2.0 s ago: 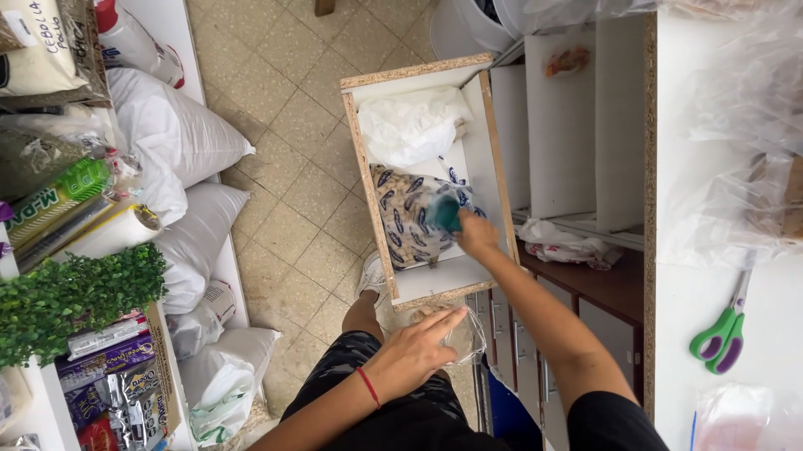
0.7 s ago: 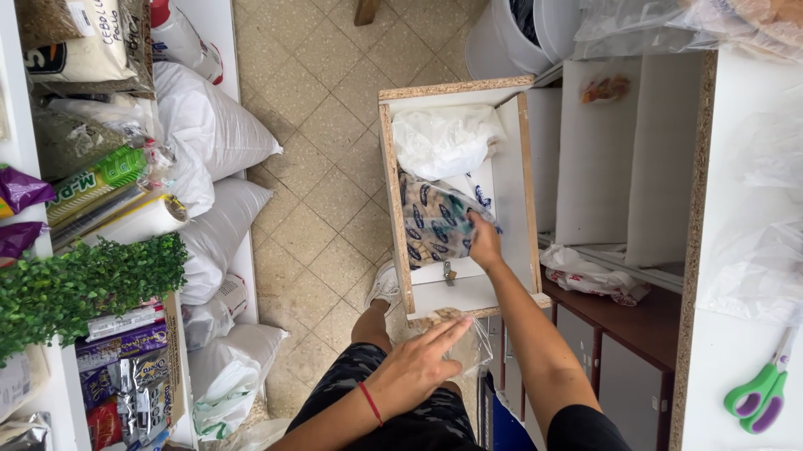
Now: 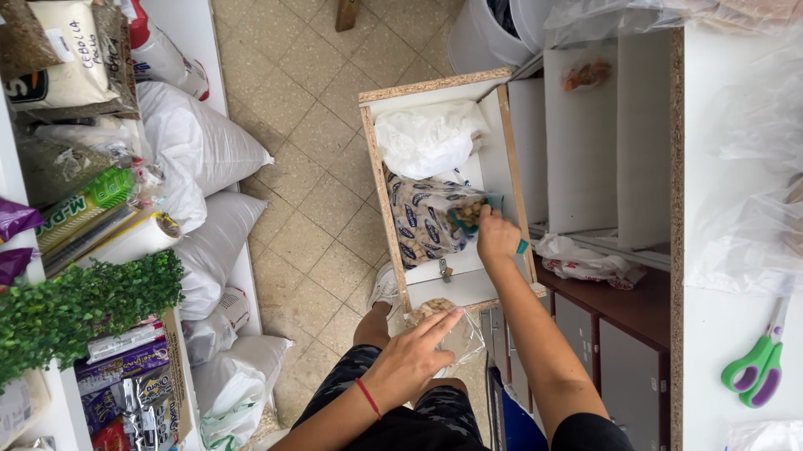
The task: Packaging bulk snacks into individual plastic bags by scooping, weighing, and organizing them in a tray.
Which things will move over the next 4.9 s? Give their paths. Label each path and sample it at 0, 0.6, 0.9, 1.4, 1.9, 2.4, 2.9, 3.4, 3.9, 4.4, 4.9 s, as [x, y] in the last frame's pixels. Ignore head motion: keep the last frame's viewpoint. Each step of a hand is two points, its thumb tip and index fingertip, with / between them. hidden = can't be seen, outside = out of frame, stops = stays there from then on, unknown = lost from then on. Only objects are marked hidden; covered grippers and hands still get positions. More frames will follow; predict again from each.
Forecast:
teal plastic scoop: [474, 213] [461, 211] [449, 209] [458, 218] [480, 229] [502, 239] [617, 410] outside outside outside outside
small clear bag of snacks: [445, 328] [447, 324] [445, 322] [432, 320] [455, 312] [449, 292] [623, 354] outside outside outside outside
left hand: [434, 354]/[435, 367] [438, 352]/[432, 360] [446, 350]/[434, 358] [435, 338]/[448, 320] [445, 345]/[439, 347] [419, 317]/[434, 320] [588, 381]/[592, 379] outside outside outside outside
right hand: [488, 226]/[487, 217] [456, 225]/[462, 207] [457, 233]/[454, 218] [461, 240]/[466, 226] [489, 260]/[501, 247] [516, 276]/[528, 265] outside outside outside outside outside

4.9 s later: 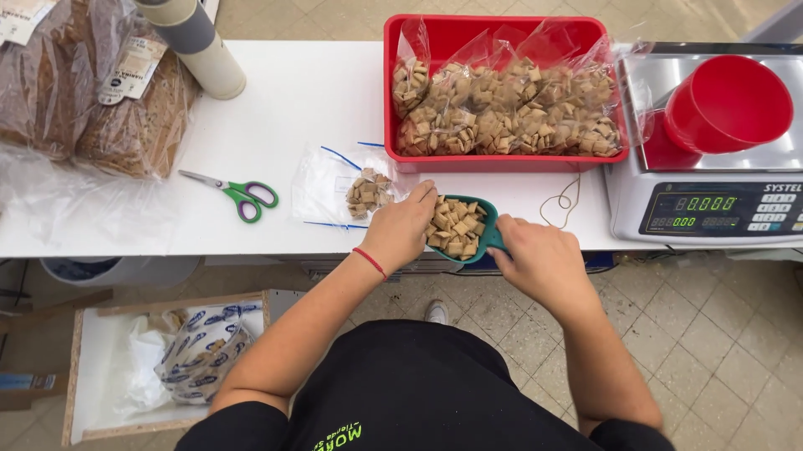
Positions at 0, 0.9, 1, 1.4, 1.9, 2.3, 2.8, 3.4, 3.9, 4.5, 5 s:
teal plastic scoop: [463, 229] [445, 162] [444, 156] [447, 159] [450, 163] [450, 154] [450, 154] [475, 145] [484, 204] [496, 192] [496, 192]
small clear bag of snacks: [370, 194] [396, 161] hidden hidden hidden hidden hidden [404, 180] [389, 199] [410, 213] [405, 223]
left hand: [412, 230]/[434, 192] [413, 193]/[412, 135] [409, 195]/[407, 134] [405, 195]/[402, 134] [411, 195]/[411, 132] [415, 197]/[410, 134] [418, 194]/[414, 131] [408, 194]/[406, 135] [390, 200]/[410, 143] [398, 209]/[440, 164] [439, 246]/[374, 185]
right hand: [500, 252]/[505, 237] [480, 164]/[485, 152] [479, 165]/[486, 147] [487, 166]/[498, 146] [487, 170]/[497, 148] [489, 161]/[494, 136] [487, 142]/[496, 136] [529, 157]/[549, 157] [522, 222]/[521, 199] [442, 215]/[429, 206] [409, 220]/[414, 222]

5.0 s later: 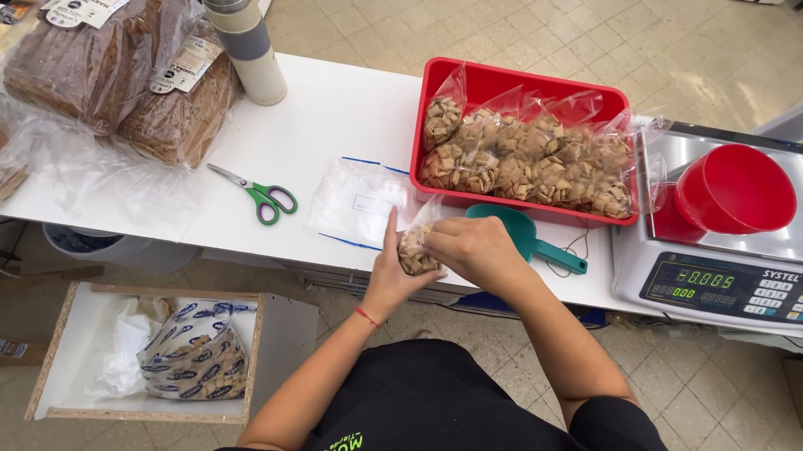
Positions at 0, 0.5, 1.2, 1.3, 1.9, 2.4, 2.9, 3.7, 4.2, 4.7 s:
small clear bag of snacks: [419, 249] [429, 315] [489, 369] [522, 359] outside outside outside [726, 191] stops
left hand: [447, 276]/[394, 208] [431, 355]/[437, 263] [468, 402]/[500, 348] [495, 386]/[515, 340] [581, 322]/[576, 315] [578, 315]/[572, 313] [580, 313]/[574, 310] [577, 312]/[571, 307] [403, 241]/[406, 233] [346, 221]/[345, 196]
right hand: [426, 247]/[429, 249] [456, 300]/[457, 300] [541, 389]/[544, 381] [586, 386]/[587, 375] outside unknown

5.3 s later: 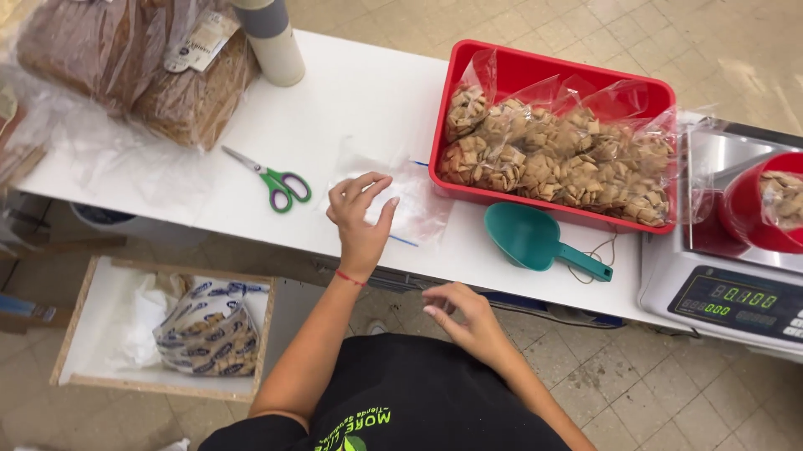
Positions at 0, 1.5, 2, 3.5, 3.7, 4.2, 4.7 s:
empty small clear bag: hidden [600, 358] [648, 383] [657, 339] [632, 336] [627, 306] [607, 325]
left hand: [395, 199]/[392, 181] [598, 385]/[614, 306] [648, 325]/[652, 336] [650, 306]/[635, 318] [645, 286]/[636, 302] [622, 291]/[621, 286] [603, 271]/[601, 282]
right hand: [426, 310]/[422, 295] [611, 376]/[607, 376] [682, 369]/[678, 368] [664, 334]/[651, 306] [647, 311]/[642, 320] [689, 290]/[636, 267] [639, 290]/[624, 300]

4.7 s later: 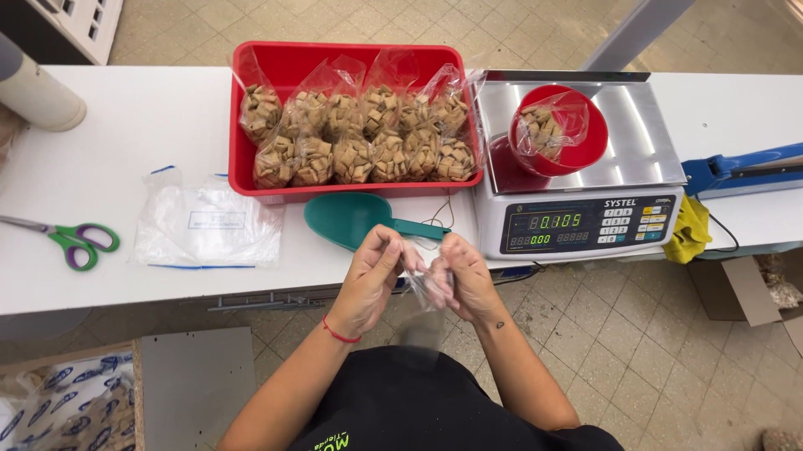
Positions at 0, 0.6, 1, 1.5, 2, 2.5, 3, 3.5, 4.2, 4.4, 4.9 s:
empty small clear bag: [424, 288] [445, 337] [433, 330] [381, 288] [449, 288] [452, 298] [465, 282] [426, 302] [433, 300] [446, 314] [457, 319]
few tan snack squares: hidden hidden hidden hidden hidden hidden hidden [382, 216] [359, 231] stops
left hand: [397, 239]/[400, 250] [430, 278]/[439, 299] [415, 301]/[410, 318] [372, 283]/[362, 290] [438, 295]/[431, 295] [450, 283]/[445, 284] [463, 268]/[457, 270] [423, 294]/[416, 298] [420, 310]/[413, 316] [433, 317]/[424, 322] [443, 322]/[435, 327]
right hand: [452, 246]/[445, 259] [459, 303]/[460, 320] [459, 315]/[450, 326] [455, 202]/[456, 187] [558, 135]/[550, 128] [545, 141]/[531, 136] [540, 144]/[527, 140] [386, 221]/[370, 215] [457, 296]/[458, 286] [515, 223]/[558, 179] [551, 119]/[562, 127]

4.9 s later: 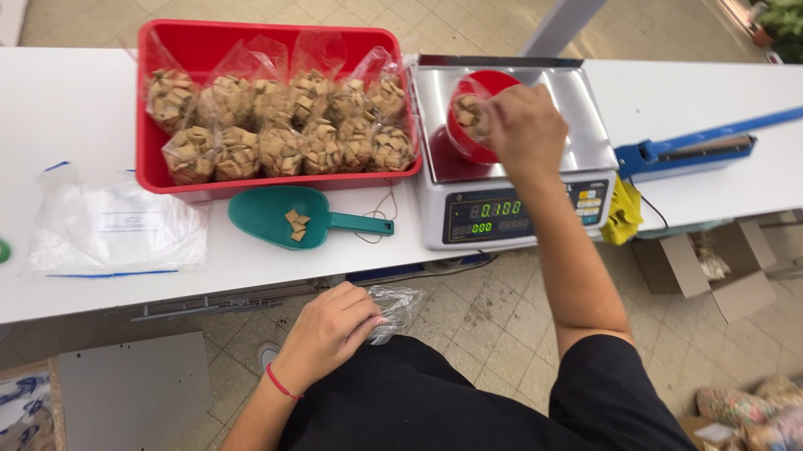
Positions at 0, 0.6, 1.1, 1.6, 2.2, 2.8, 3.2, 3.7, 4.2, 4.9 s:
teal plastic scoop: [286, 218] [286, 218] [286, 218] [286, 218] [286, 218] [210, 316] outside outside outside [7, 428]
small clear bag of snacks: [473, 113] outside [385, 31] [380, 52] [335, 55] [335, 55] hidden hidden hidden hidden
empty small clear bag: [394, 311] [360, 294] [334, 294] [329, 301] [296, 284] outside outside outside outside outside
large blue-printed snack bag: [25, 411] [25, 411] [25, 411] [25, 411] [25, 411] [25, 411] outside outside outside outside
few tan snack squares: [297, 224] [297, 224] [297, 224] [297, 224] [297, 224] [217, 318] [10, 404] [5, 418] hidden hidden
left hand: [379, 315]/[371, 321] [346, 302]/[339, 310] [322, 299]/[311, 307] [319, 308]/[307, 314] [287, 307]/[281, 314] [155, 426]/[162, 436] outside outside outside [13, 441]/[20, 430]
right hand: [485, 102]/[497, 110] outside outside/[421, 5] [423, 19]/[423, 27] [334, 211]/[324, 196] [261, 309]/[247, 290] [45, 403]/[35, 385] [13, 400]/[11, 403] outside [5, 412]/[6, 406]

